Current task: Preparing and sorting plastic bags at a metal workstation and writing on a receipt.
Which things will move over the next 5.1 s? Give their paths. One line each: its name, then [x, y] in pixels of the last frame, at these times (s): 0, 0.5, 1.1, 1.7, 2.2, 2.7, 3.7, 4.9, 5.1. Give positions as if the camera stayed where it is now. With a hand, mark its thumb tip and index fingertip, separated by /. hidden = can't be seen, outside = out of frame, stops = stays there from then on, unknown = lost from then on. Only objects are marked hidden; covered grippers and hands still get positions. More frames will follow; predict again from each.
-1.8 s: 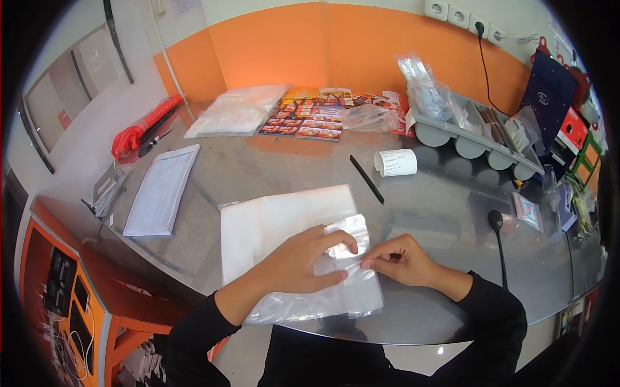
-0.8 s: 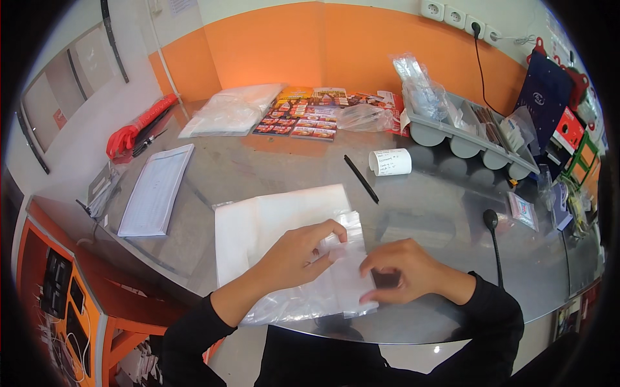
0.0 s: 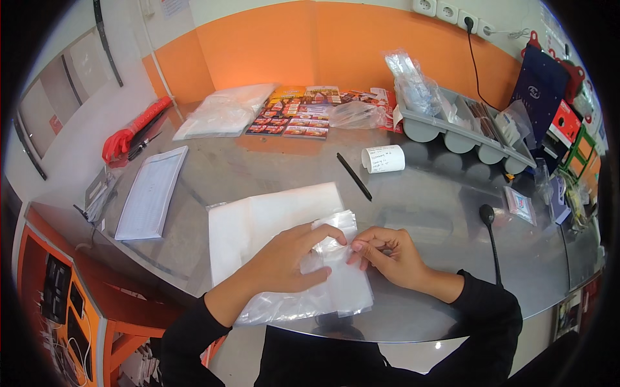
left hand: [325, 257]/[338, 242] [319, 245]/[327, 237] [314, 272]/[334, 247] [325, 238]/[325, 231] [326, 270]/[334, 258] [321, 248]/[326, 239] [323, 259]/[332, 252] [316, 249]/[331, 250] [321, 261]/[336, 254]
right hand: [353, 248]/[348, 246] [351, 287]/[350, 270] [348, 282]/[344, 268] [352, 295]/[346, 269] [350, 267]/[348, 270] [351, 281]/[350, 269] [350, 258]/[349, 254] [351, 285]/[347, 272] [352, 267]/[346, 262]

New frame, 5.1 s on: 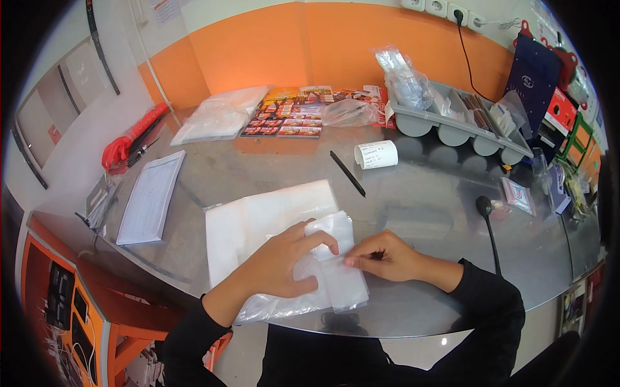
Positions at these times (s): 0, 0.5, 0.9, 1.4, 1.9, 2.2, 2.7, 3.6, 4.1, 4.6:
left hand: [316, 257]/[330, 250] [318, 254]/[328, 244] [322, 246]/[323, 236] [308, 253]/[324, 255] [324, 256]/[327, 245] [315, 255]/[328, 246] [323, 278]/[329, 266] [324, 261]/[324, 236] [319, 243]/[324, 232] [324, 258]/[333, 236]
right hand: [347, 263]/[341, 259] [348, 283]/[350, 272] [355, 274]/[351, 257] [349, 287]/[342, 268] [354, 268]/[351, 254] [347, 293]/[339, 279] [350, 274]/[344, 274] [352, 269]/[362, 263] [351, 290]/[358, 270] [354, 257]/[361, 252]

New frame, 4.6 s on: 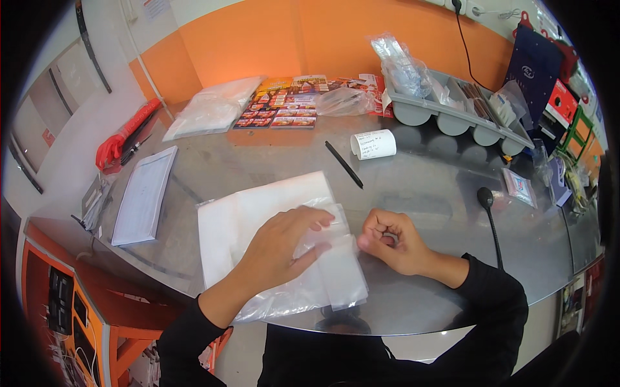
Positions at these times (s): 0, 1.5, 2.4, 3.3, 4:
left hand: [322, 253]/[332, 230] [318, 244]/[322, 233] [316, 244]/[322, 232] [320, 237]/[313, 219] [318, 238]/[323, 234]
right hand: [354, 252]/[361, 247] [351, 282]/[355, 266] [348, 278]/[359, 268] [391, 239]/[386, 256] [350, 287]/[346, 262]

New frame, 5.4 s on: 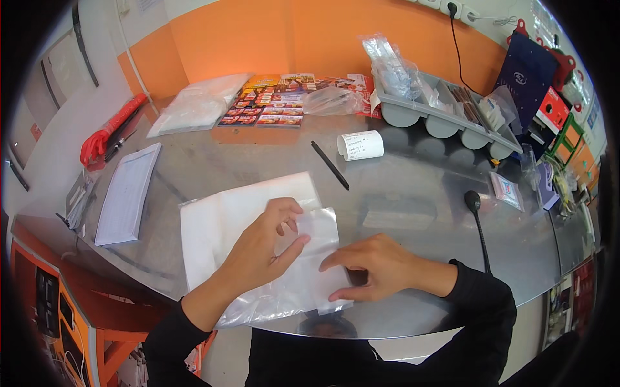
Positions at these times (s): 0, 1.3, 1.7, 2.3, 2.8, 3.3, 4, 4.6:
left hand: [304, 237]/[302, 221] [304, 242]/[307, 230] [306, 256]/[316, 243] [298, 260]/[310, 247] [305, 258]/[313, 243] [298, 252]/[302, 241] [291, 253]/[305, 242] [301, 246]/[301, 235]
right hand: [334, 285]/[339, 274] [333, 294]/[330, 266] [332, 265]/[331, 259] [329, 281]/[324, 275] [336, 249]/[333, 247] [332, 271]/[328, 266] [330, 272]/[326, 265] [332, 290]/[334, 275]

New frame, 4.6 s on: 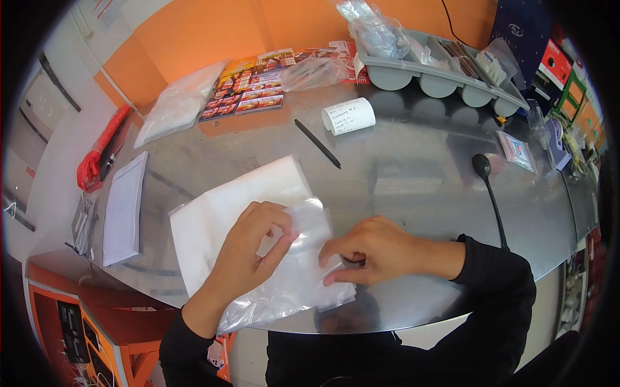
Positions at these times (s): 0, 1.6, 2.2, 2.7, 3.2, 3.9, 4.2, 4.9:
stack of clear plastic bags: [257, 243] [240, 226] [240, 251] stops
left hand: [292, 239]/[288, 227] [321, 196]/[316, 187] [306, 252]/[311, 238] [304, 245]/[304, 234] [305, 236]/[299, 225] [302, 234]/[298, 218] [296, 252]/[305, 239] [298, 225]/[292, 217]
right hand: [332, 280]/[333, 264] [357, 220]/[350, 211] [333, 235]/[329, 234] [334, 266]/[334, 252] [337, 282]/[336, 260] [334, 276]/[339, 257] [332, 256]/[328, 253] [337, 273]/[338, 258]

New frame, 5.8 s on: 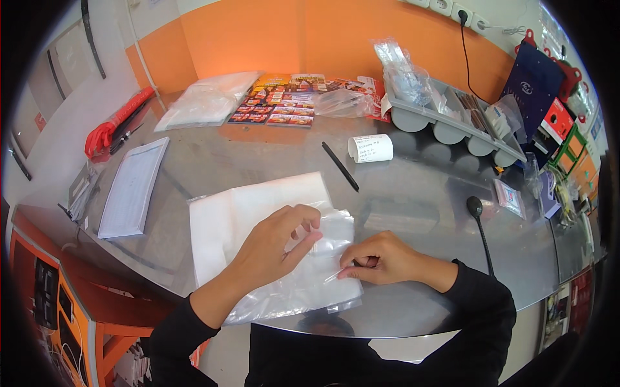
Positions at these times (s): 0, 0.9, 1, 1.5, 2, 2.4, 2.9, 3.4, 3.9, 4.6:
stack of clear plastic bags: [266, 245] [267, 246] [266, 246] [267, 246] [268, 248] [261, 242] [220, 195] stops
curled white paper receipt: [371, 148] [371, 148] [371, 148] [371, 148] [368, 149] [380, 152] [330, 225] [327, 279] [326, 277] [322, 268]
black pen: [340, 166] [340, 166] [340, 166] [340, 166] [340, 166] [340, 166] [340, 166] [339, 167] [347, 181] [360, 231]
left hand: [317, 238]/[313, 223] [319, 242]/[319, 234] [319, 244]/[318, 235] [323, 246]/[320, 233] [327, 306]/[328, 240] [311, 287]/[315, 255] [276, 245]/[249, 192] [314, 275]/[314, 248] [315, 282]/[304, 261] [309, 285]/[303, 271]
right hand: [343, 279]/[348, 269] [341, 286]/[343, 279] [340, 280]/[342, 278] [364, 240]/[373, 229] [374, 137]/[391, 144] [379, 118]/[380, 120] [329, 194]/[322, 190] [343, 160]/[358, 153] [325, 184]/[339, 194] [312, 237]/[320, 230]

